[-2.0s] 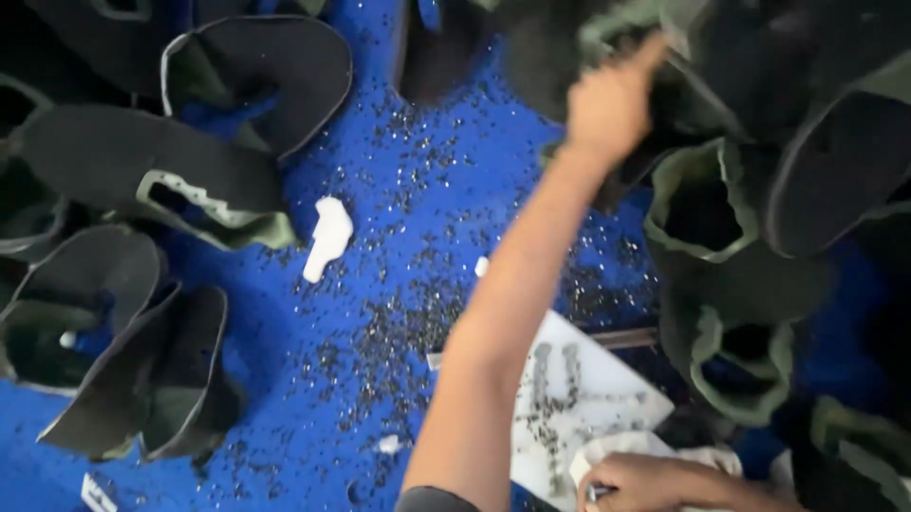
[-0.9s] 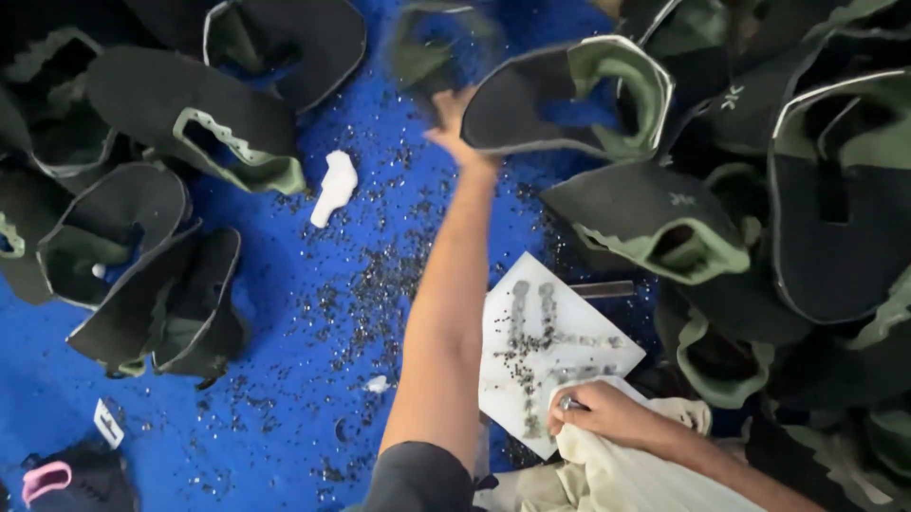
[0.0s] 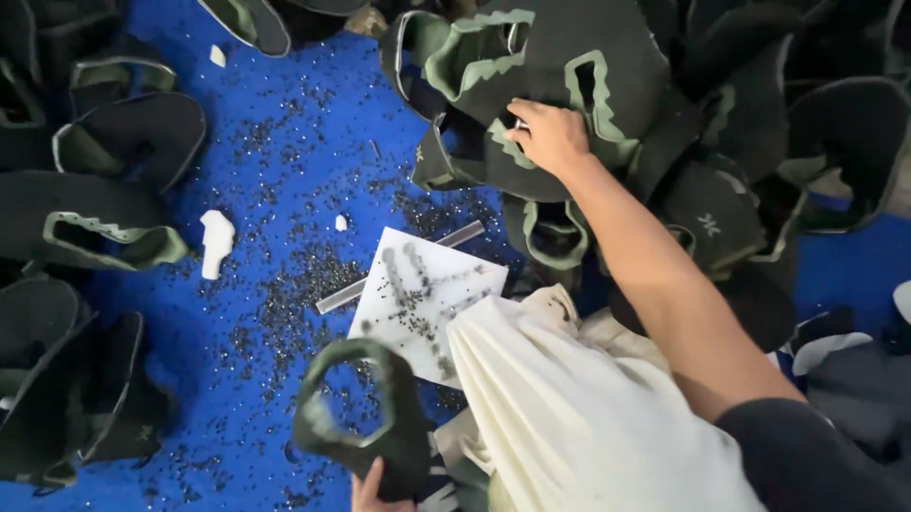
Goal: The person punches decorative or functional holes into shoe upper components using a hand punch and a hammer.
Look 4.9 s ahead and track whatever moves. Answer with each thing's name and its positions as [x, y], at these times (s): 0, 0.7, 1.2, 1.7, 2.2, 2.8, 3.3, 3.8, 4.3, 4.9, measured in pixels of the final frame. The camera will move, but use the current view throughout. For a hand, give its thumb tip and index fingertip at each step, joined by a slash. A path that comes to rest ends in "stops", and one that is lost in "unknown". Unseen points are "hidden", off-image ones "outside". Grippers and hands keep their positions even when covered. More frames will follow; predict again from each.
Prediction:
metal hole punch: [518, 125] [515, 236] [513, 305] [509, 294] [493, 274] [485, 253] [489, 271] [463, 267] [432, 262] [468, 271]
white square punching board: [423, 303] [423, 303] [423, 303] [430, 334] [426, 324] [429, 323] [426, 326] [420, 332] stops
black shoe upper with green trim: [363, 412] [329, 431] [353, 419] [282, 442] [282, 442] [282, 442] [282, 442] [369, 320] [374, 289] [408, 271]
large black shoe upper with green trim: [576, 100] [516, 91] stops
left hand: [399, 467]/[368, 447] [380, 479]/[343, 462] [282, 472]/[309, 454] [376, 418]/[326, 411] [409, 366]/[355, 351] [389, 345]/[363, 339] [366, 387]/[321, 382] [394, 403]/[393, 381] [326, 304]/[316, 302] [402, 322]/[402, 289]
right hand: [509, 133]/[505, 109] [479, 403]/[475, 404] [500, 316]/[493, 315] [496, 305]/[502, 282] [484, 285]/[487, 274] [478, 280]/[483, 256] [475, 275]/[480, 261] [439, 266]/[424, 280] [411, 279]/[409, 270] [472, 268]/[427, 257]

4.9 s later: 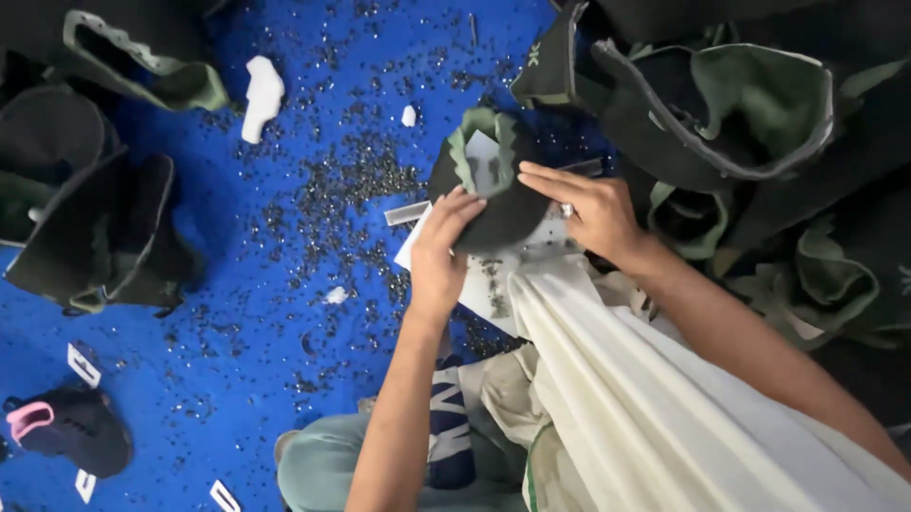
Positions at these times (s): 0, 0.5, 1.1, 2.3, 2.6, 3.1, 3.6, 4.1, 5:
metal hole punch: [567, 210] [533, 205] [497, 199] [490, 208] [498, 164] [509, 140] [519, 135] [507, 156] [468, 188]
flat metal striking bar with wrapped handle: [447, 398] [447, 398] [441, 378] [426, 465] [436, 326] [442, 317] [466, 302] [465, 319] [416, 331]
black shoe upper with green trim: [487, 182] [478, 214] [482, 227] [474, 239] [488, 234] stops
left hand: [464, 243]/[480, 206] [495, 307]/[490, 273] [470, 424]/[415, 379] [483, 390]/[443, 386] [482, 368]/[446, 358] [486, 357]/[451, 345] [495, 340]/[463, 325] [490, 344]/[458, 329] [464, 369]/[429, 363]
right hand: [569, 207]/[524, 176] [534, 275]/[515, 239] [490, 215]/[490, 215] [490, 212]/[477, 209] [489, 177]/[485, 181] [495, 153]/[488, 159] [501, 138]/[496, 146] [500, 146]/[494, 149] [461, 193]/[454, 199]

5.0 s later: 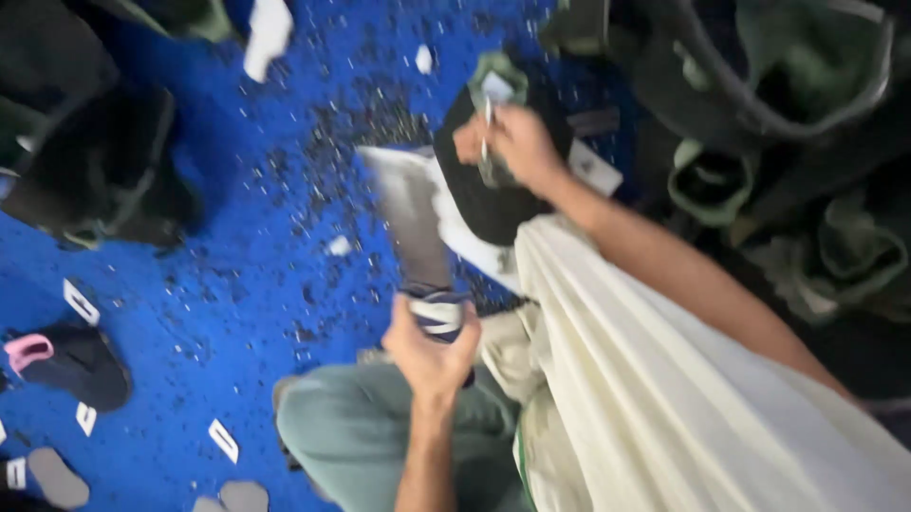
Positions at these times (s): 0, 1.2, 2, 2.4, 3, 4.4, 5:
metal hole punch: [487, 128] hidden [635, 32] outside hidden [494, 157] [531, 109]
flat metal striking bar with wrapped handle: [424, 263] [466, 216] [455, 334] [430, 353] [430, 353] [433, 355] [447, 282]
black shoe upper with green trim: [501, 154] [501, 154] [501, 154] outside hidden hidden hidden
black shoe upper with green trim: [576, 26] [576, 26] [576, 26] outside [444, 142] [491, 160] [496, 156]
left hand: [470, 308]/[435, 299] [477, 270]/[448, 261] [452, 334]/[408, 310] outside [391, 149]/[383, 126] [468, 389]/[410, 328] [483, 321]/[454, 312]
right hand: [478, 133]/[471, 139] [477, 137]/[464, 132] [593, 39]/[605, 18] [609, 0]/outside [477, 136]/[485, 87] [494, 162]/[482, 161] [514, 117]/[511, 130]

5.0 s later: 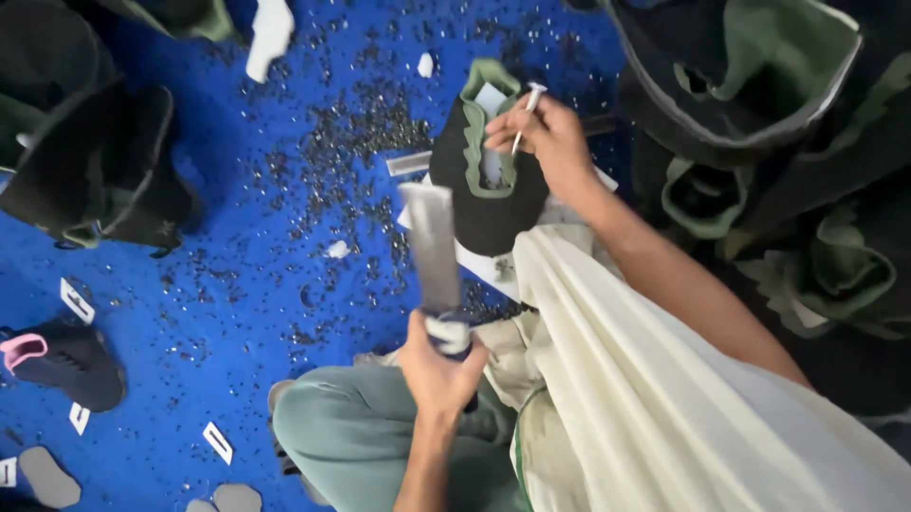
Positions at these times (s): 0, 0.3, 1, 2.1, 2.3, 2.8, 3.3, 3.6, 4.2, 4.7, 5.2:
metal hole punch: [525, 118] [496, 138] [491, 169] [493, 124] [535, 78] [468, 160] [470, 146] [480, 153] [486, 102] [488, 95] [482, 105]
flat metal striking bar with wrapped handle: [441, 292] [381, 462] [462, 264] [423, 309] [445, 271] [382, 472] [367, 454] [452, 269] [420, 260] [433, 263] [430, 252]
left hand: [477, 330]/[448, 320] [453, 401]/[386, 396] [483, 300]/[456, 282] [482, 266]/[451, 256] [472, 301]/[444, 285] [435, 405]/[403, 413] [445, 350]/[399, 345] [473, 302]/[446, 289] [467, 303]/[431, 293] [467, 293]/[438, 285] [458, 294]/[424, 271]
right hand: [508, 126]/[505, 138] [495, 149]/[490, 151] [499, 162]/[482, 151] [488, 121]/[474, 110] [528, 67]/[514, 77] [465, 171]/[452, 168] [461, 146]/[456, 151] [473, 153]/[463, 151] [474, 102]/[463, 111] [475, 92]/[466, 104] [479, 102]/[473, 107]

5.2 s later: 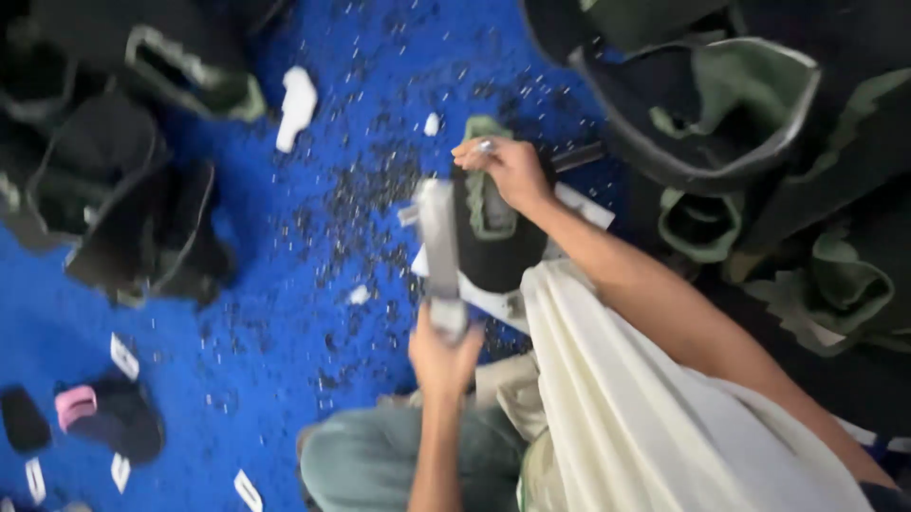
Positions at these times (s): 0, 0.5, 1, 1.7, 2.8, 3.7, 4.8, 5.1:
metal hole punch: [483, 148] [772, 147] [684, 220] [548, 30] [538, 133] [563, 161] [508, 200] [508, 210]
flat metal striking bar with wrapped handle: [444, 284] [470, 389] [470, 389] [470, 389] [470, 389] [470, 389] [467, 368] [392, 473]
black shoe upper with green trim: [705, 114] [721, 96] [633, 136] [463, 77] [496, 164] [499, 197] stops
left hand: [472, 323]/[440, 303] [468, 290]/[424, 258] [239, 49]/[239, 37] [400, 122]/[416, 80] [460, 212]/[463, 163] [508, 342]/[496, 297] [501, 387]/[464, 357] [470, 423]/[382, 388]
right hand: [480, 146]/[475, 150] [756, 153]/[773, 128] [619, 210]/[647, 192] [511, 69]/[501, 40] [544, 150]/[510, 100] [542, 182]/[531, 174] [509, 208]/[502, 201] [505, 218]/[491, 204]

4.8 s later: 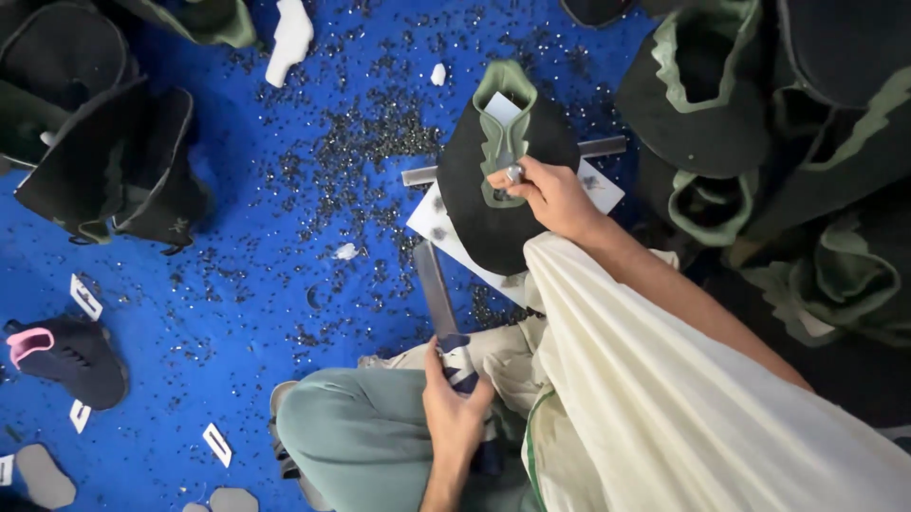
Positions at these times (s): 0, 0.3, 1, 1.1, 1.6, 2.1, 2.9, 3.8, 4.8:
metal hole punch: [512, 175] [512, 186] [515, 141] [516, 150] [519, 136] [522, 116] [512, 108] [478, 189] [487, 145]
flat metal striking bar with wrapped handle: [451, 348] [387, 470] [382, 447] [401, 453] [377, 427] [407, 289] [400, 429] [410, 422] [357, 374]
left hand: [484, 370]/[447, 336] [473, 417]/[378, 372] [480, 388]/[425, 389] [482, 400]/[417, 399] [476, 368]/[453, 361] [485, 332]/[448, 322] [488, 334]/[448, 327] [477, 358]/[433, 348] [455, 379]/[421, 379]
right hand: [512, 184]/[506, 175] [507, 194]/[495, 177] [508, 151]/[505, 160] [511, 161]/[503, 165] [513, 133]/[506, 135] [516, 111]/[510, 118] [506, 120]/[500, 117] [476, 198]/[461, 189] [482, 145]/[475, 149]

